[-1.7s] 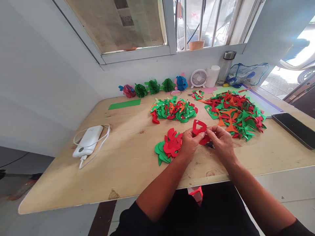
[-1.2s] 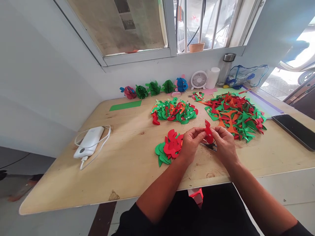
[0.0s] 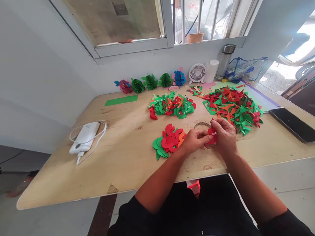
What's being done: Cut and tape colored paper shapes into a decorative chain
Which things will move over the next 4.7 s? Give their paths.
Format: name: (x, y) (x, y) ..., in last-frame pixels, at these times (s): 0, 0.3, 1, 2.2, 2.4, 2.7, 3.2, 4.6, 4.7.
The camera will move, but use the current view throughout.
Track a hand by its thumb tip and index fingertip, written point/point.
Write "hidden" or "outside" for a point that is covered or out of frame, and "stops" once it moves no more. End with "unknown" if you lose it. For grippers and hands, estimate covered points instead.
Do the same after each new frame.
red paper cutout with tape dots: (212, 136) (212, 131) (210, 121) hidden hidden hidden hidden hidden hidden
red curved paper cutout: hidden hidden hidden hidden hidden hidden (179, 131) (202, 128) (201, 128)
left hand: (216, 137)/(213, 141) (216, 138)/(211, 141) (210, 128)/(208, 135) (167, 120)/(166, 124) (177, 129)/(175, 132) (178, 134)/(178, 136) (177, 128)/(176, 131) (168, 109)/(166, 107) (169, 109)/(167, 106)
right hand: (212, 121)/(213, 124) (213, 120)/(213, 123) (207, 124)/(208, 129) (210, 122)/(211, 124) (210, 122)/(209, 126) (210, 122)/(209, 127) (203, 127)/(202, 131) (197, 133)/(194, 131) (196, 134)/(194, 133)

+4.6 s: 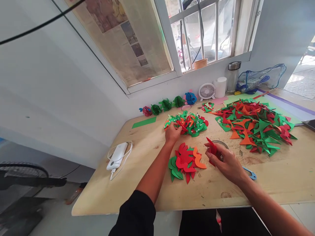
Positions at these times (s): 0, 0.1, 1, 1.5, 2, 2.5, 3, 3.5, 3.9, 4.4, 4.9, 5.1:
red curved paper cutout: (212, 147) (212, 147) (211, 148) (213, 148) (216, 152) (213, 142) (214, 142) (210, 141) (215, 141) (219, 146) (214, 150) (214, 150)
left hand: (180, 128)/(178, 126) (181, 128)/(180, 125) (176, 123)/(178, 121) (190, 135)/(190, 134) (208, 144)/(207, 141) (204, 145)/(204, 139) (211, 149)/(211, 148) (207, 147)/(208, 147) (212, 150)/(214, 151) (209, 153)/(213, 147) (217, 149)/(214, 150) (217, 151)/(214, 151)
right hand: (207, 153)/(205, 151) (207, 154)/(205, 152) (207, 154)/(206, 154) (210, 151)/(205, 148) (216, 147)/(208, 151) (214, 143)/(215, 148) (219, 141)/(220, 143) (217, 141)/(214, 142) (216, 141)/(214, 145) (219, 140)/(216, 142) (213, 144)/(210, 146) (214, 144)/(211, 147)

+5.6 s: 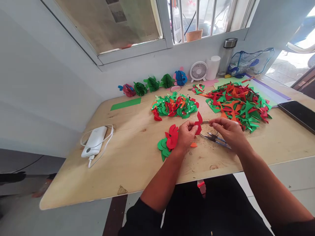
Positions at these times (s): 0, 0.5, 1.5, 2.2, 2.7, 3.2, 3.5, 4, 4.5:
red curved paper cutout: (198, 124) (201, 126) (203, 128) (205, 129) (204, 128) (205, 129) (204, 128) (202, 126) (202, 125)
left hand: (198, 127)/(198, 127) (200, 128)/(200, 128) (203, 130)/(201, 130) (204, 131)/(203, 132) (204, 132)/(203, 132) (204, 131)/(203, 132) (203, 131)/(203, 132) (202, 126)/(202, 125) (203, 125)/(202, 125)
right hand: (211, 124)/(208, 125) (215, 132)/(211, 133) (215, 134)/(209, 133) (214, 134)/(210, 134) (213, 134)/(212, 135) (213, 132)/(213, 134) (214, 131)/(215, 133) (216, 123)/(216, 125) (206, 121)/(206, 122)

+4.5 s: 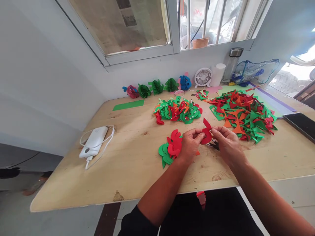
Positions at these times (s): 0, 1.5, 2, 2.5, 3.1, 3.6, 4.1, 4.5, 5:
red curved paper cutout: (207, 132) (206, 131) (206, 131) (206, 132) (206, 133) (203, 134) (205, 136) (209, 140) (210, 140)
left hand: (208, 133)/(207, 133) (210, 133)/(209, 133) (212, 134)/(210, 133) (209, 133)/(206, 133) (207, 133)/(208, 134) (204, 131)/(202, 133) (206, 134)/(205, 136) (210, 139)/(208, 139) (212, 140)/(209, 140)
right hand: (211, 129)/(211, 130) (209, 131)/(209, 132) (208, 132)/(209, 132) (211, 131)/(211, 131) (209, 131)/(208, 134) (214, 130)/(211, 133) (217, 140)/(213, 139) (215, 140)/(215, 142) (216, 140)/(217, 143)

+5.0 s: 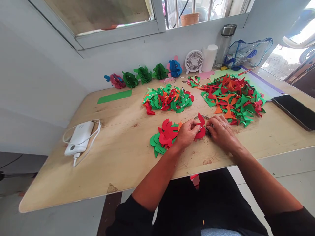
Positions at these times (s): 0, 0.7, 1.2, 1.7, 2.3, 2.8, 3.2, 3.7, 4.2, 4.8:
right hand: (207, 127)/(208, 129) (207, 127)/(208, 130) (214, 118)/(214, 121) (209, 117)/(207, 116) (205, 120)/(207, 114) (205, 120)/(205, 117) (202, 122)/(201, 123) stops

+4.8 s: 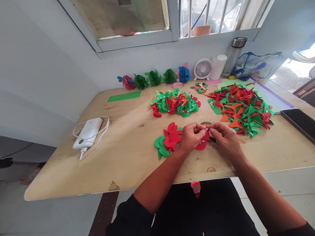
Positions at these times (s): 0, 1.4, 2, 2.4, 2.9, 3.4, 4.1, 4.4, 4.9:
red curved paper cutout: (203, 138) (200, 129) stops
small black-bladed thread snips: (213, 140) (213, 140) (224, 138) (220, 134) (221, 134) (221, 132) hidden hidden hidden
left hand: (209, 131)/(206, 132) (200, 127)/(201, 129) (200, 127)/(201, 128) (202, 127)/(199, 125) (200, 127)/(199, 127) stops
right hand: (210, 129)/(208, 130) (215, 129)/(213, 130) (220, 140)/(217, 138) (223, 138)/(220, 136) (224, 138)/(221, 136) (221, 134)/(219, 131) (212, 136)/(209, 139) stops

